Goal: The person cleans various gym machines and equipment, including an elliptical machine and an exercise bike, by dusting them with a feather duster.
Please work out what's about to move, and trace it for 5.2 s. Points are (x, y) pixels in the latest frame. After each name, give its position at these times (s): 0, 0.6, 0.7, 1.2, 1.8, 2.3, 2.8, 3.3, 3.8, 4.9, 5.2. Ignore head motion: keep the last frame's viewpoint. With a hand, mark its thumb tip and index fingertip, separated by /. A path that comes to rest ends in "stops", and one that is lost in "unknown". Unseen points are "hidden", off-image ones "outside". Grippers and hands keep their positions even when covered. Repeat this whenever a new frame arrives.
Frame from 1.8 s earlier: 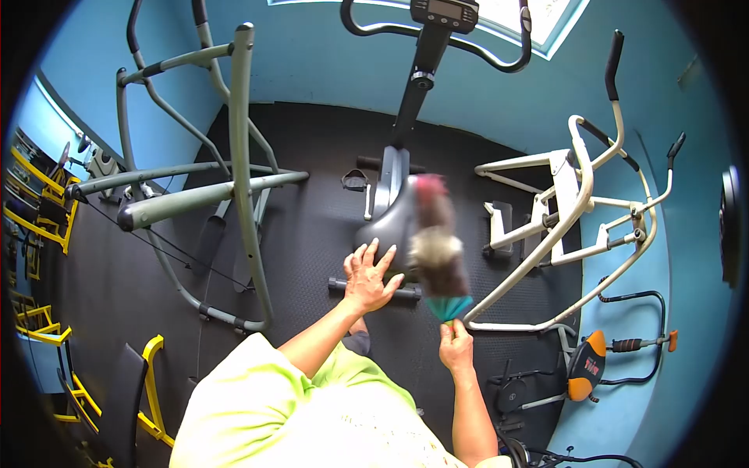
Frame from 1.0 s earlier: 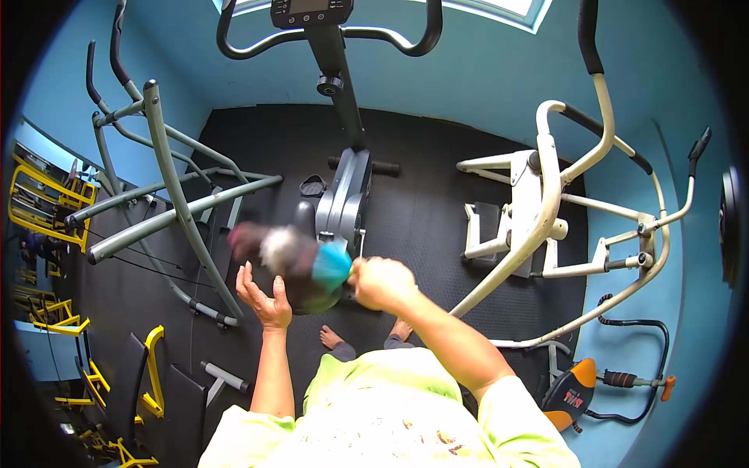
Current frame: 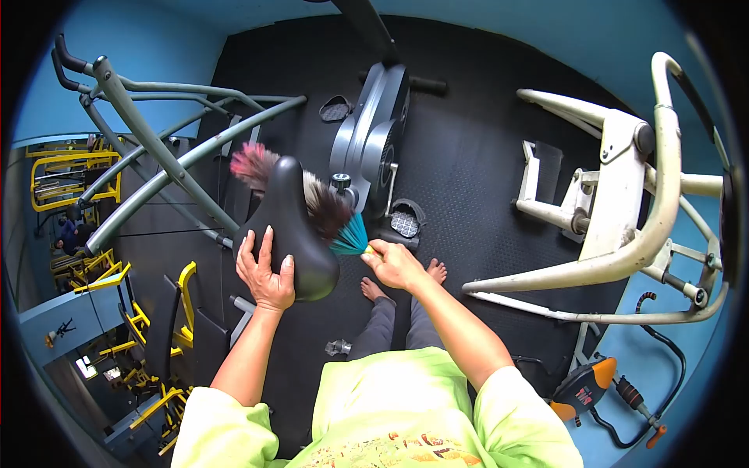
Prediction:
feather duster: (316, 201) (329, 212) (353, 216) (351, 237) (357, 248) (344, 350) (205, 315) (322, 353) (348, 218) (379, 79) (343, 117)
left hand: (291, 260)/(269, 230) (290, 257)/(266, 229) (288, 258)/(265, 229) (287, 259)/(263, 230) (287, 264)/(264, 238) (253, 304)/(225, 278) (214, 311)/(205, 284) (240, 327)/(224, 297) (284, 206)/(259, 175) (297, 134)/(290, 131) (292, 130)/(290, 126)
right hand: (365, 255)/(369, 251) (373, 260)/(380, 261) (387, 262)/(396, 264) (393, 292)/(403, 292) (392, 302)/(405, 301) (403, 408)/(414, 400) (253, 360)/(267, 354) (385, 409)/(406, 398) (394, 251)/(403, 244) (403, 109)/(410, 112) (388, 118)/(397, 121)

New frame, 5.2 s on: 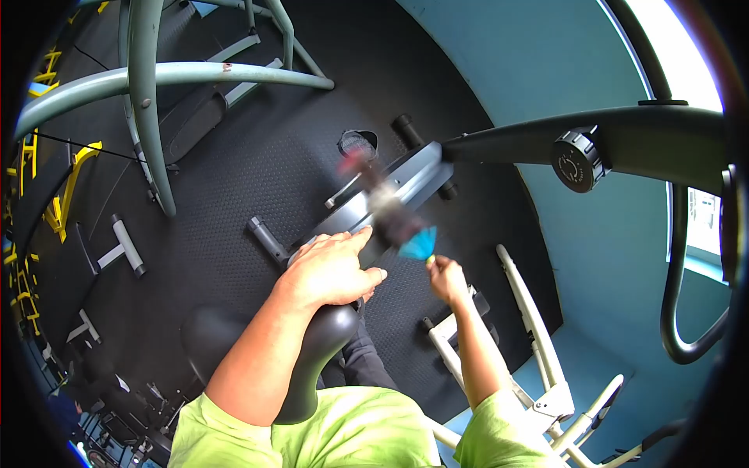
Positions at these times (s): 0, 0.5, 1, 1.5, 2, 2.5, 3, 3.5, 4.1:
feather duster: (386, 206) (347, 242) (421, 238) (435, 230) (438, 215) (421, 242) (430, 236) (386, 278) (353, 319)
left hand: (380, 276)/(359, 230) (393, 319)/(392, 263) (430, 256)/(440, 210) (404, 263)/(419, 237) (388, 280)/(390, 256) (370, 305)/(375, 268) (380, 292)/(386, 256) (381, 297)/(367, 272) (354, 324)/(332, 307)
right hand: (430, 262)/(432, 265) (386, 311)/(388, 306) (404, 300)/(405, 299) (418, 289)/(416, 291) (418, 262)/(410, 271) (401, 289)/(390, 298) (416, 263)/(406, 270) (384, 312)/(379, 323) (353, 370)/(346, 380)

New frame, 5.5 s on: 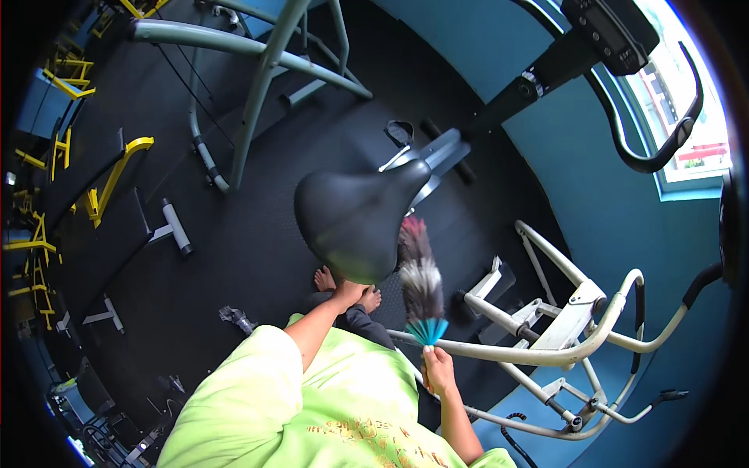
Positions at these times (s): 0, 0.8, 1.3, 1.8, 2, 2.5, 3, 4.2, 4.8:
feather duster: (420, 281) (279, 259) (341, 184) (363, 171) (363, 174) (336, 194) (390, 146) (284, 254) (362, 331)
left hand: (371, 287)/(368, 281) (269, 229)/(270, 223) (308, 195)/(307, 190) (305, 184)/(306, 183) (304, 185)/(304, 183) (312, 175)/(314, 175) (317, 166)/(321, 166) (291, 183)/(298, 183) (315, 330)/(330, 314)
right hand: (426, 349)/(423, 359) (272, 310)/(273, 326) (300, 211)/(302, 218) (337, 186)/(340, 193) (340, 191)/(342, 198) (300, 214)/(303, 221) (351, 167)/(355, 172) (244, 264)/(242, 269) (244, 328)/(248, 338)

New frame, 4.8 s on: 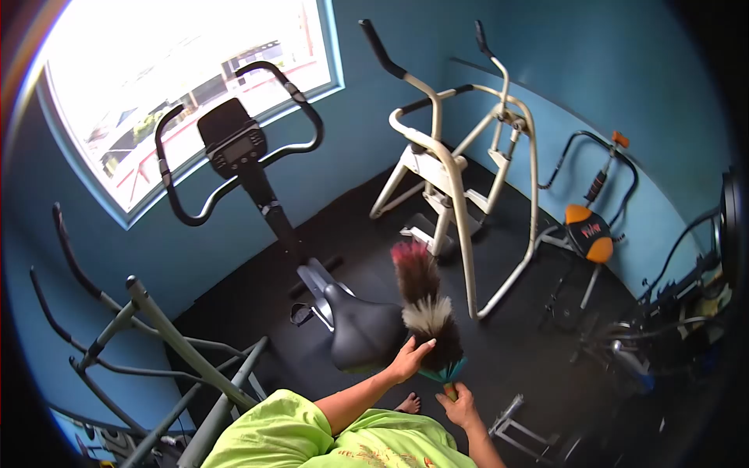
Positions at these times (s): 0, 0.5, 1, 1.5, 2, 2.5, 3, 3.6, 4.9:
feather duster: (427, 314) (256, 228) (192, 223) (165, 198) (224, 133) (223, 129) (274, 169) (306, 167) (305, 117)
left hand: (427, 341)/(423, 338) (255, 249)/(251, 238) (178, 225)/(167, 224) (145, 198)/(145, 191) (175, 185)/(159, 176) (207, 154)/(194, 143) (229, 167)/(218, 149) (263, 177)/(262, 162) (304, 160)/(301, 135)
right hand: (438, 393)/(448, 391) (307, 292)/(309, 281) (227, 262)/(233, 258) (203, 219)/(206, 206) (230, 191)/(237, 183) (241, 179)/(247, 173) (277, 225)/(282, 225) (322, 219)/(329, 216) (305, 164)/(309, 166)

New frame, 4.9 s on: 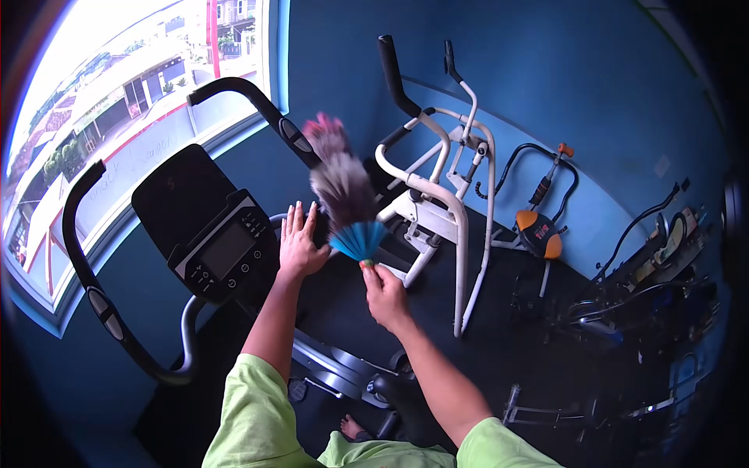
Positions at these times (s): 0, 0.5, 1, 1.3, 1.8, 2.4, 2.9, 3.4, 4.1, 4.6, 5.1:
feather duster: (342, 187) (290, 297) (289, 334) (299, 363) (460, 325) (551, 321) (480, 212) (470, 209) (481, 192) (459, 160) (430, 144)
left hand: (326, 245)/(312, 206) (294, 293)/(273, 272) (280, 347)/(254, 333) (282, 359)/(255, 346) (405, 391)/(394, 378) (551, 343)/(535, 334) (484, 230)/(464, 231) (483, 216)/(471, 219) (482, 208)/(466, 208) (481, 190)/(469, 187) (466, 146)/(459, 138)
right hand: (366, 268)/(362, 265) (325, 356)/(319, 365) (338, 401)/(334, 402) (374, 410)/(374, 403) (499, 376)/(494, 376) (567, 361)/(565, 366) (518, 250)/(518, 256) (514, 217)/(510, 215) (517, 201)/(514, 200) (492, 181)/(487, 180) (463, 158)/(460, 159)

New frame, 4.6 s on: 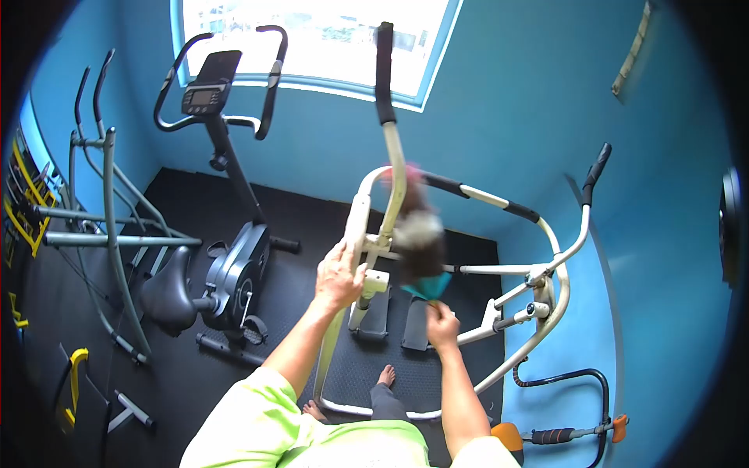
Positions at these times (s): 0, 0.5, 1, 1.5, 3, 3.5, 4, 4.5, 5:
feather duster: (418, 234) (440, 208) (543, 243) (519, 248) (610, 206) (555, 296) (521, 307) (498, 322) (472, 342)
left hand: (364, 267)/(350, 242) (447, 232)/(448, 214) (476, 214)/(484, 187) (474, 214)/(485, 188) (589, 262)/(587, 239) (538, 279)/(534, 258) (512, 339)/(505, 324) (439, 384)/(431, 364) (420, 364)/(414, 356)
right hand: (431, 306)/(432, 302) (462, 262)/(464, 263) (513, 271)/(510, 276) (496, 288)/(494, 294) (606, 256)/(606, 261) (538, 345)/(537, 348) (509, 357)/(511, 360) (472, 342)/(463, 347) (457, 376)/(460, 379)

